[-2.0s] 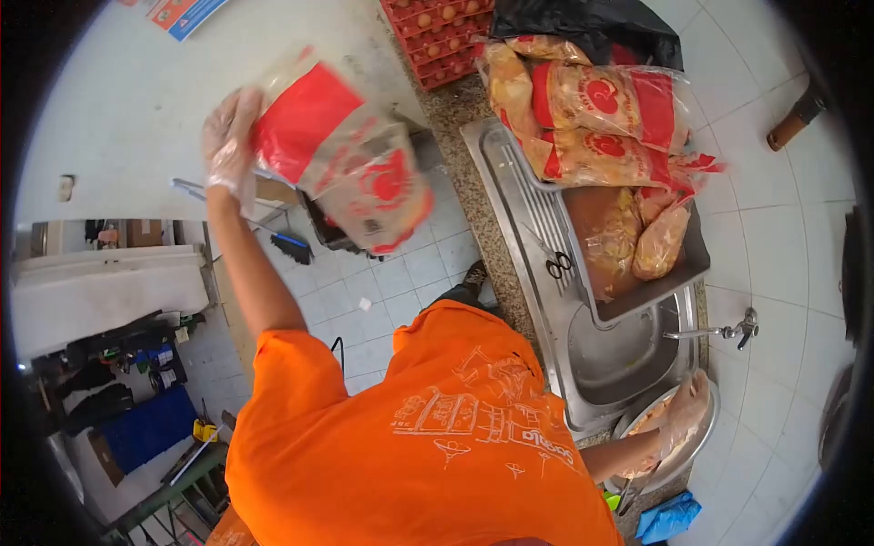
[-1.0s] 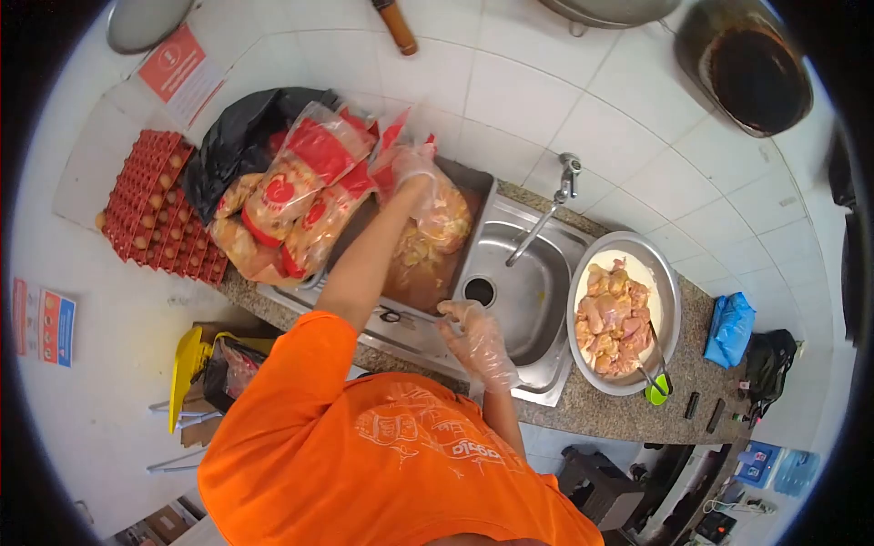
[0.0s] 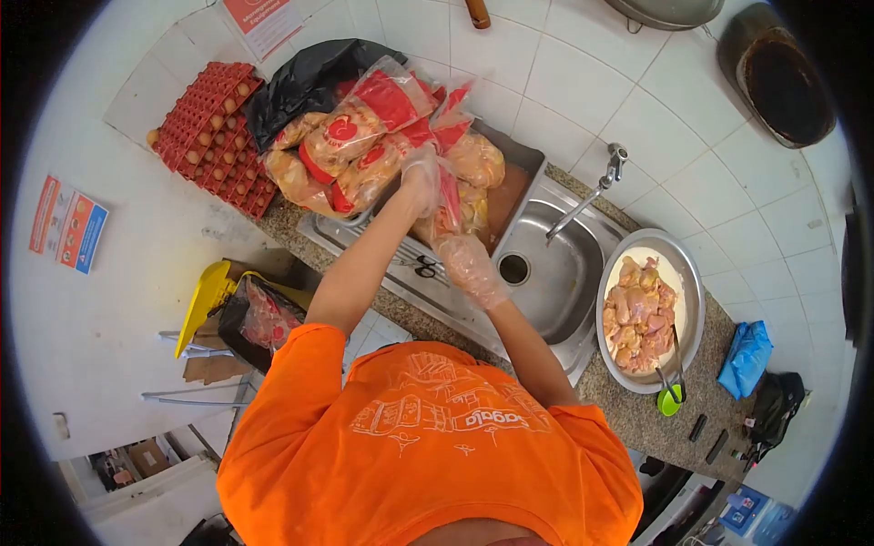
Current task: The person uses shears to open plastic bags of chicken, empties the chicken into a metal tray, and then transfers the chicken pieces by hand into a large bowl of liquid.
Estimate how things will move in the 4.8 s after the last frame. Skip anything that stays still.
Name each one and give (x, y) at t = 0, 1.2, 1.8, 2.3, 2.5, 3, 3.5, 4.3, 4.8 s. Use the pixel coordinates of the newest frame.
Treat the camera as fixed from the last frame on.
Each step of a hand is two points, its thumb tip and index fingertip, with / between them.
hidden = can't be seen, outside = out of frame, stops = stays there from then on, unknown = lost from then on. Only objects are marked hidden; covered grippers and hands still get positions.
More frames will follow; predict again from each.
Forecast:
red and clear plastic chicken bag: (445, 207) (476, 203) (460, 203) (459, 215) (457, 215) (480, 217) (477, 203) (469, 203) (491, 208)
handful of raw chicken: hidden hidden (502, 199) (642, 303) hidden hidden hidden hidden hidden
left hand: (431, 139)/(442, 150) (439, 131)/(444, 152) (424, 119)/(443, 151) (462, 151)/(453, 169) (458, 186)/(458, 185) (482, 169)/(483, 167) (470, 159)/(461, 152) (465, 157)/(452, 161) (468, 165)/(458, 156)
right hand: (446, 252)/(443, 248) (453, 230)/(459, 223) (507, 188)/(520, 189) (658, 297)/(664, 288) (578, 263)/(573, 250) (453, 236)/(450, 229) (462, 229)/(455, 219) (604, 248)/(611, 231) (453, 218)/(453, 210)

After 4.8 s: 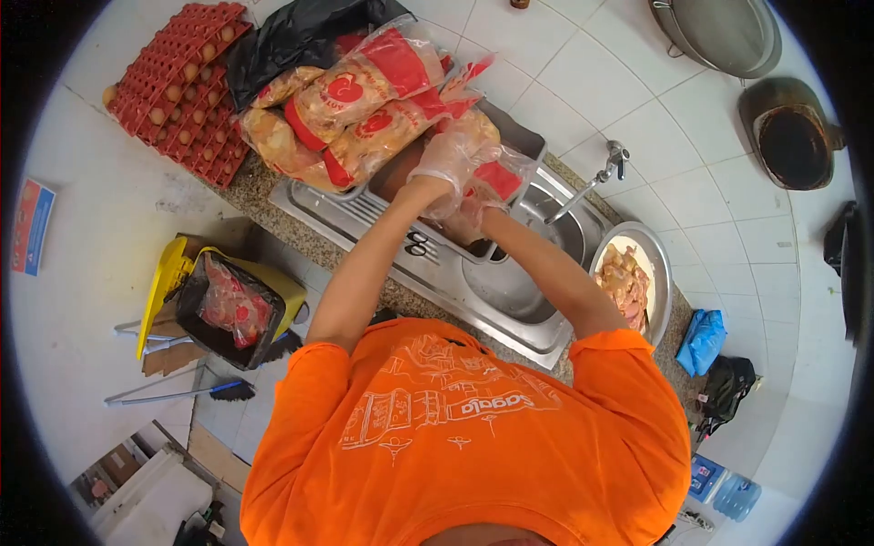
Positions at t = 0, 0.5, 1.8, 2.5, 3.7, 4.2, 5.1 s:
red and clear plastic chicken bag: (489, 188) (483, 182) (466, 168) (455, 161) (380, 121) (184, 288) (239, 304)
handful of raw chicken: hidden hidden hidden hidden (518, 132) (481, 185) hidden
left hand: (491, 148)/(476, 135) (477, 144)/(464, 142) (474, 119)/(452, 131) (476, 134)/(451, 146) (293, 81)/(314, 98) (138, 300)/(130, 297) (481, 104)/(462, 86)
right hand: (447, 195)/(445, 185) (461, 216)/(456, 200) (623, 266)/(632, 250) (411, 174)/(412, 162) (521, 124)/(505, 119) (474, 181)/(473, 172) (602, 294)/(612, 292)

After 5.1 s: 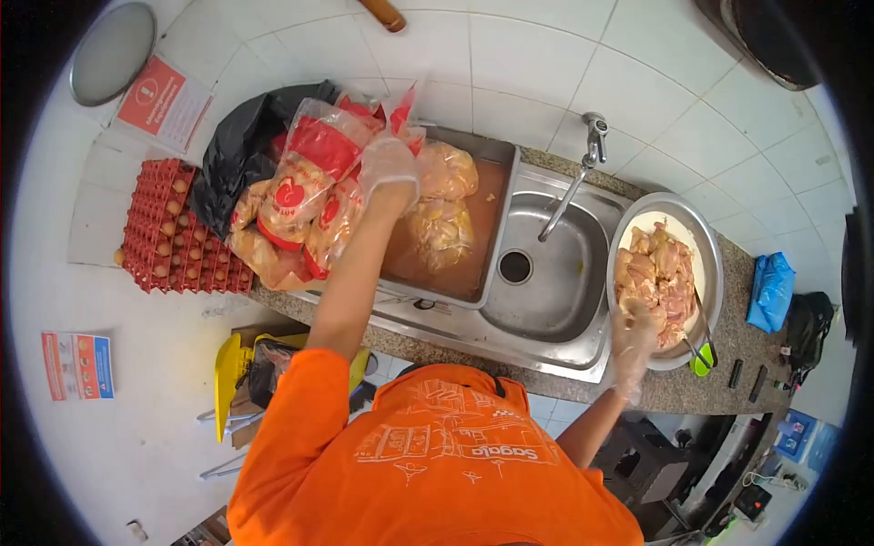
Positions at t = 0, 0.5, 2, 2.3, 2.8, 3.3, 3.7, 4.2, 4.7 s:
red and clear plastic chicken bag: (440, 168) (439, 165) (450, 231) (445, 226) (436, 220) (425, 230) (433, 236) (453, 224) (449, 223)
handful of raw chicken: hidden hidden hidden hidden (458, 233) (635, 239) (652, 269) hidden hidden
left hand: (414, 150)/(389, 140) (454, 114)/(428, 131) (435, 194)/(449, 204) (400, 178)/(409, 183) (363, 167)/(375, 183) (363, 182)/(386, 186) (382, 196)/(393, 192) (401, 194)/(420, 202) (377, 193)/(381, 191)
right hand: (618, 305)/(632, 298) (516, 242)/(516, 224) (433, 269)/(428, 260) (420, 258)/(413, 249) (450, 248)/(443, 232) (618, 262)/(629, 222) (658, 262)/(670, 250) (419, 255)/(417, 251) (451, 247)/(446, 242)

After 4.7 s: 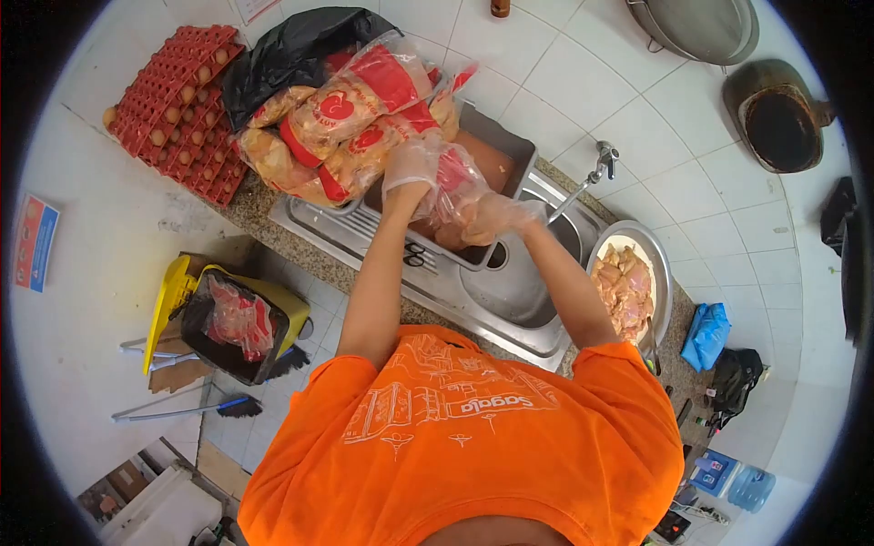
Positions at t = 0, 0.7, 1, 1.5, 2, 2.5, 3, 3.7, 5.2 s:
red and clear plastic chicken bag: (455, 194) (461, 197) (469, 200) (468, 205) (468, 206) (465, 196) (449, 185) (376, 150) hidden
handful of raw chicken: (477, 222) (666, 289) hidden hidden hidden hidden hidden hidden hidden
handful of raw chicken: hidden hidden hidden hidden hidden (481, 228) (509, 184) hidden hidden
left hand: (436, 134)/(431, 136) (444, 129)/(436, 146) (466, 136)/(451, 159) (479, 156)/(463, 169) (487, 160)/(469, 168) (446, 133)/(437, 147) (435, 115)/(425, 131) (341, 94)/(342, 120) (481, 66)/(465, 63)
right hand: (465, 210)/(462, 204) (665, 276)/(675, 267) (606, 253)/(604, 242) (435, 196)/(441, 187) (438, 211)/(443, 208) (464, 218)/(466, 206) (505, 182)/(505, 172) (637, 288)/(643, 300) (527, 260)/(528, 254)

